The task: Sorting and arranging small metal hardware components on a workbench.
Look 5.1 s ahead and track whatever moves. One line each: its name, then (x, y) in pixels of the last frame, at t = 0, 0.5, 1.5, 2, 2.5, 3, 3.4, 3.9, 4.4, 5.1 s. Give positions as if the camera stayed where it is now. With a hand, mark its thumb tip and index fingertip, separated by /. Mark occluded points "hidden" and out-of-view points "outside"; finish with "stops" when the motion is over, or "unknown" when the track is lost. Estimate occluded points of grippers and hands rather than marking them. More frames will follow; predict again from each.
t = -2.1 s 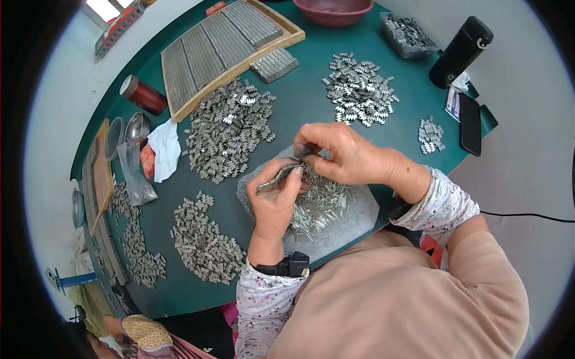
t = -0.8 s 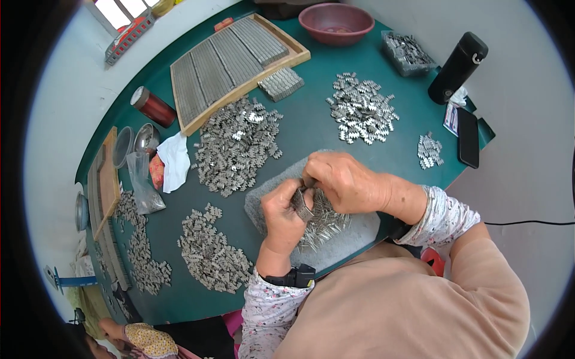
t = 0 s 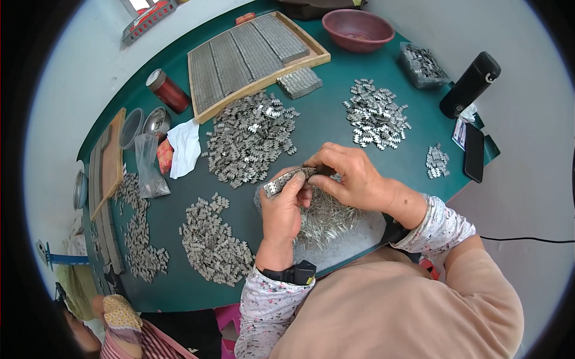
long metal watch band: (292, 177) (301, 166) (298, 84) stops
short metal watch band section: hidden hidden hidden hidden hidden hidden (265, 184) (303, 176) (291, 183) (281, 174)
left hand: (300, 173)/(306, 168) (297, 173)/(302, 170) (298, 104)/(287, 100) (242, 124)/(231, 125) (220, 230)/(216, 224) (232, 225)/(228, 223) (267, 183)/(268, 178) (301, 177)/(300, 167) (290, 179)/(286, 166) (279, 175)/(278, 164)
right hand: (315, 181)/(313, 166) (324, 166)/(324, 158) (321, 90)/(325, 82) (335, 132)/(340, 123) (343, 155)/(346, 150) (342, 156)/(346, 150) (340, 161)/(343, 154) (316, 179)/(312, 170) (304, 163)/(307, 155) (303, 159)/(302, 147)

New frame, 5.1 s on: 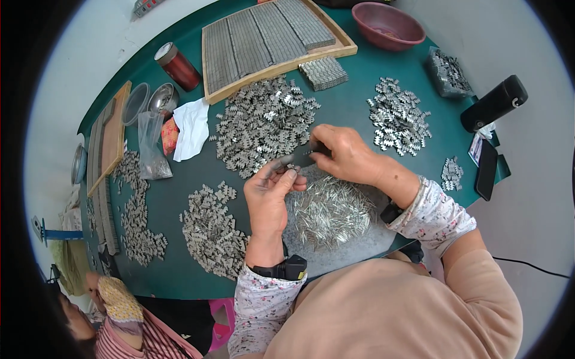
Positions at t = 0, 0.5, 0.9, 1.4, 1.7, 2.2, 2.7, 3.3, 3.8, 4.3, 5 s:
short metal watch band section: (293, 170) (303, 172) (303, 174) (283, 168) (270, 164) (275, 165) (290, 167) (290, 170) (289, 168) (287, 169) (292, 170)
left hand: (292, 170)/(291, 158) (304, 174)/(304, 175) (305, 176)/(307, 177) (281, 167)/(286, 167) (269, 164)/(272, 164) (276, 164)/(278, 162) (290, 169)/(293, 163) (290, 171)/(294, 166) (289, 169)/(293, 163) (287, 168)/(292, 167) (294, 171)/(299, 169)
right hand: (317, 156)/(318, 143) (320, 170)/(315, 162) (318, 176)/(312, 170) (306, 150)/(303, 140) (306, 140)/(306, 132) (304, 133)/(301, 127) (309, 168)/(307, 160) (307, 173)/(308, 165) (306, 173)/(306, 167) (326, 213)/(306, 186) (271, 256)/(240, 244)

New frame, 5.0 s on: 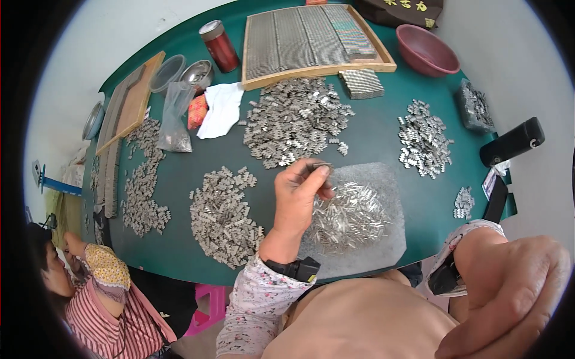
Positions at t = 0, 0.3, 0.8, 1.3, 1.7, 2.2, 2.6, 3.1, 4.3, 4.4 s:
short metal watch band section: (321, 166) (319, 164) (304, 156) (311, 159) (314, 161) stops
small zigzag metal link: (342, 149) (342, 149) (342, 149) (342, 149) (342, 149) (342, 145) (329, 164) hidden hidden hidden
left hand: (323, 167)/(328, 166) (321, 164)/(326, 164) (305, 157)/(309, 157) (309, 160)/(314, 158) (310, 159)/(315, 160) (305, 157)/(314, 160) (322, 165)/(327, 164) (315, 162)/(318, 164) (319, 164)/(323, 162) (320, 165)/(324, 164)
right hand: (301, 240)/(279, 219) (315, 258)/(299, 246) (312, 257)/(278, 238) (421, 309)/(420, 309) (418, 301)/(413, 296) (350, 151)/(345, 142) (337, 165)/(333, 154) (353, 142)/(352, 135) (349, 147)/(349, 138) (350, 149)/(345, 140)

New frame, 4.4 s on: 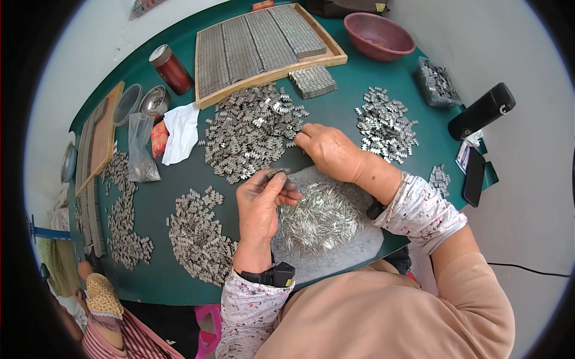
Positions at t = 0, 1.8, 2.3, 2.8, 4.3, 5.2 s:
short metal watch band section: (278, 172) (278, 173) (283, 175) (296, 179) (297, 184) (309, 190)
left hand: (281, 174)/(285, 172) (283, 174)/(287, 172) (287, 176)/(290, 173) (300, 181)/(303, 180) (303, 184)/(307, 183) (316, 194)/(318, 189)
right hand: (311, 152)/(304, 144) (311, 152)/(313, 142) (302, 174)/(296, 164) (319, 176)/(315, 168) (335, 186)/(334, 181) (330, 189)/(326, 179)

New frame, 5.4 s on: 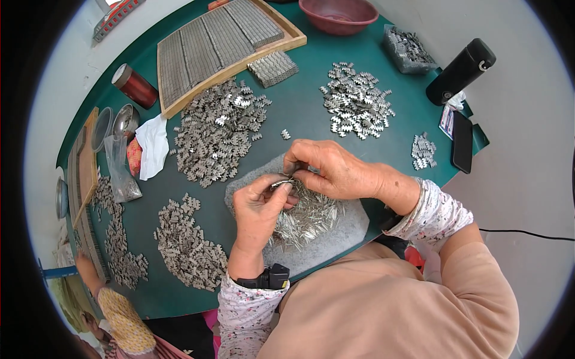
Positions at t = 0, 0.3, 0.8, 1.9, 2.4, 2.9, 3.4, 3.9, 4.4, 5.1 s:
short metal watch band section: (282, 182) (281, 182) (277, 178) (261, 175) (269, 177) (277, 179) (279, 180) (280, 182) (279, 185) (263, 176)
left hand: (288, 185)/(291, 179) (286, 185)/(287, 180) (285, 180)/(288, 179) (264, 174)/(271, 172) (271, 176)/(279, 175) (279, 178)/(286, 178) (286, 181)/(293, 179) (287, 184)/(292, 183) (285, 182)/(292, 178) (248, 167)/(262, 174)
right hand: (300, 175)/(293, 165) (299, 179)/(293, 171) (292, 176)/(289, 164) (305, 172)/(301, 165) (314, 159)/(316, 154) (316, 165)/(313, 159) (290, 169)/(287, 166) (292, 180)/(288, 171) (295, 196)/(289, 177) (288, 139)/(292, 130)

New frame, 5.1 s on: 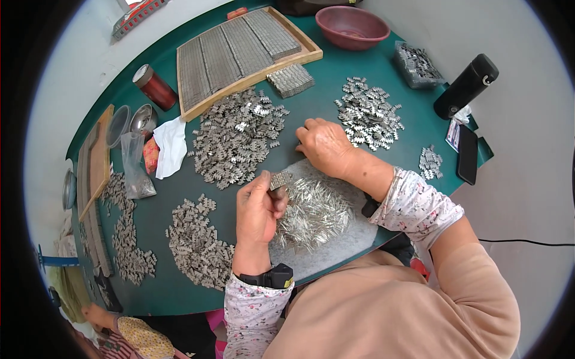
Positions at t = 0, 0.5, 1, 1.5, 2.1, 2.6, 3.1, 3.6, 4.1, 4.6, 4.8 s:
short metal watch band section: (279, 180) (274, 180) (280, 182) (279, 184) (271, 178) (269, 178) (270, 178) (282, 182) (287, 184) (284, 188) (293, 190)
small zigzag metal link: (299, 147) (297, 156) (294, 177) hidden hidden hidden hidden hidden hidden hidden hidden
left hand: (265, 172)/(278, 179) (279, 178)/(280, 179) (289, 181)/(289, 177) (289, 182)/(293, 182) (276, 176)/(281, 176) (276, 175)/(280, 174) (279, 177)/(283, 175) (290, 181)/(294, 178) unknown
right hand: (303, 148)/(307, 140) (302, 153)/(303, 149) (303, 180)/(300, 171) (316, 176)/(311, 169) (321, 179)/(323, 176) (315, 180)/(309, 176) (306, 178)/(302, 174) (303, 172)/(303, 166) (302, 171)/(302, 169) (302, 195)/(301, 178) (307, 199)/(306, 179)

